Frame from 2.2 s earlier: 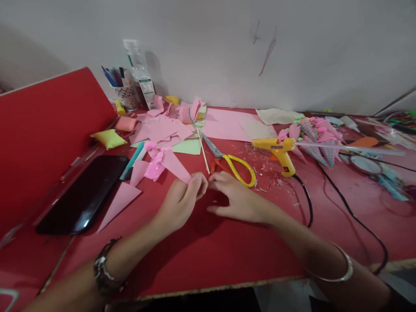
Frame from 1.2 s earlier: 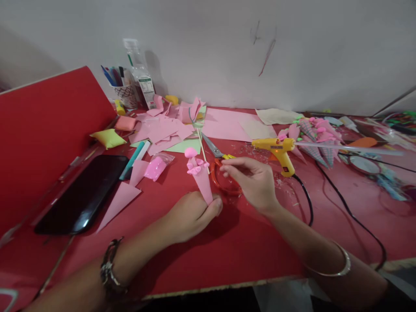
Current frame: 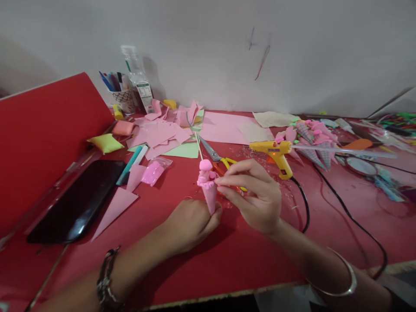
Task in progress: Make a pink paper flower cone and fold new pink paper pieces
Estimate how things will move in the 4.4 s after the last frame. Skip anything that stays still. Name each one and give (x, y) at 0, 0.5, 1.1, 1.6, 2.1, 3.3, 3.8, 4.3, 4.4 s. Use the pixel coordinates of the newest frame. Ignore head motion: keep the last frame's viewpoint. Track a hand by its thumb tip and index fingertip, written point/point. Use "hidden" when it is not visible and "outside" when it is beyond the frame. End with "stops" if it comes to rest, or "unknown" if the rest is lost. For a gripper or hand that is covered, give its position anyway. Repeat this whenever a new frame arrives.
pink paper flower cone: (208, 186) (209, 189) (211, 189) (211, 187) (213, 190) (219, 180) (222, 182) (226, 163) (226, 161)
left hand: (220, 210)/(213, 223) (219, 210)/(214, 220) (212, 205)/(206, 217) (203, 195)/(200, 206) (206, 197)/(204, 205) (217, 196)/(221, 201) (199, 184)/(209, 181) (195, 176)/(204, 182) (195, 176)/(204, 180)
right hand: (221, 184)/(214, 185) (222, 183)/(211, 178) (219, 185)/(215, 186) (227, 191)/(225, 174) (201, 202)/(192, 195) (209, 193)/(196, 188) (215, 184)/(204, 177) (216, 172)/(206, 176) (217, 171)/(206, 176)

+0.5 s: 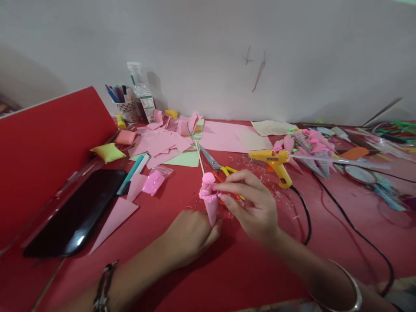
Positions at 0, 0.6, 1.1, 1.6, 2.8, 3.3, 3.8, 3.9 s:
pink paper flower cone: (209, 198) (211, 199) (211, 196) (214, 199) (220, 190) (223, 193) (226, 173) (226, 171)
left hand: (220, 220)/(215, 230) (212, 215)/(207, 227) (203, 205)/(201, 216) (206, 206)/(204, 214) (218, 206)/(222, 211) (200, 194)/(209, 190) (196, 185)/(204, 192) (195, 185)/(204, 190)
right hand: (222, 194)/(211, 189) (220, 196)/(216, 196) (227, 202)/(226, 186) (202, 212)/(193, 205) (209, 203)/(197, 198) (215, 194)/(204, 187) (217, 182)/(206, 186) (217, 181)/(206, 185)

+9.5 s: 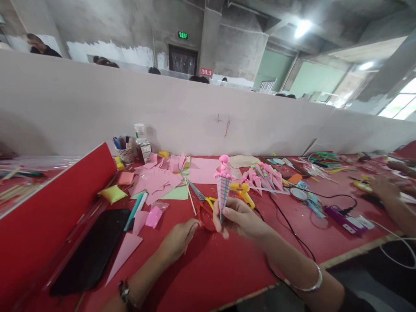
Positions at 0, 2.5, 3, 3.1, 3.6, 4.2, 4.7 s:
striped cone with pink flower: (223, 185) hidden (266, 183) stops
packet of pink clay: (155, 216) (155, 216) (155, 216) (155, 216) (155, 216) (155, 216) (167, 210)
small lump of pink clay: hidden hidden (188, 228) (188, 227) (187, 219) hidden hidden
left hand: (194, 223)/(199, 233) (192, 229)/(198, 234) (191, 225)/(197, 219) (189, 222)/(194, 220) (190, 217)/(196, 213) (184, 213)/(175, 195) (174, 213)/(167, 205)

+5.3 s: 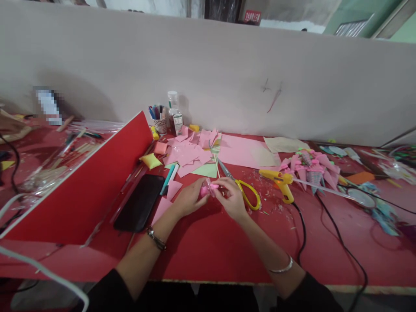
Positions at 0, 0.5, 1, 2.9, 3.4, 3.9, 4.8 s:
packet of pink clay: (207, 189) (206, 194) (205, 197) (203, 193) (204, 196) (204, 199) (203, 195)
beige paper piece: (265, 157) (265, 157) (265, 157) hidden (270, 145) (279, 137) (281, 145)
left hand: (208, 195)/(208, 182) (210, 199)/(205, 189) (209, 202)/(206, 191) (208, 197)/(205, 191) (208, 198)/(205, 194) (207, 199)/(206, 196) (207, 197)/(205, 192)
right hand: (215, 187)/(211, 185) (209, 193)/(203, 193) (207, 196)/(206, 196) unknown

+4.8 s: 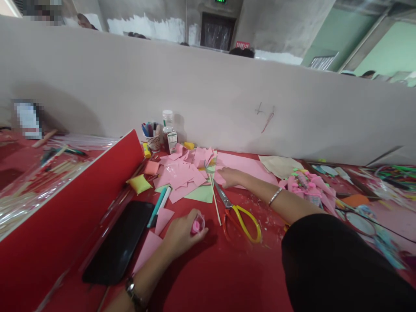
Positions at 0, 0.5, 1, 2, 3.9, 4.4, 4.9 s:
packet of pink clay: (197, 225) (196, 224) (197, 225) hidden (180, 213) stops
large pink paper sheet: (244, 170) (243, 169) (249, 166) (247, 173) (252, 173) (252, 173) (255, 175)
left hand: (202, 229)/(200, 223) (202, 229)/(200, 223) (202, 229)/(201, 223) (204, 205)/(203, 195) unknown
right hand: (224, 187)/(216, 175) (228, 180)/(215, 167) (226, 165)/(226, 161) (218, 174)/(219, 172) (221, 165)/(219, 168) (220, 165)/(219, 169) (224, 165)/(224, 165)

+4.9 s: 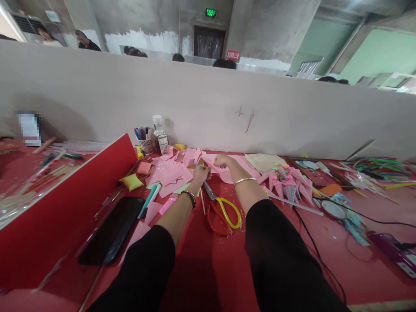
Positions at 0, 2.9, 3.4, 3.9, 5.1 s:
large pink paper sheet: (234, 168) (209, 258) (210, 265) (214, 262) (203, 280)
large pink paper sheet: (241, 163) (226, 172) stops
right hand: (209, 162)/(211, 162) (244, 253)/(234, 249) (242, 257)/(234, 254) (245, 256)/(234, 249) (239, 256)/(226, 251)

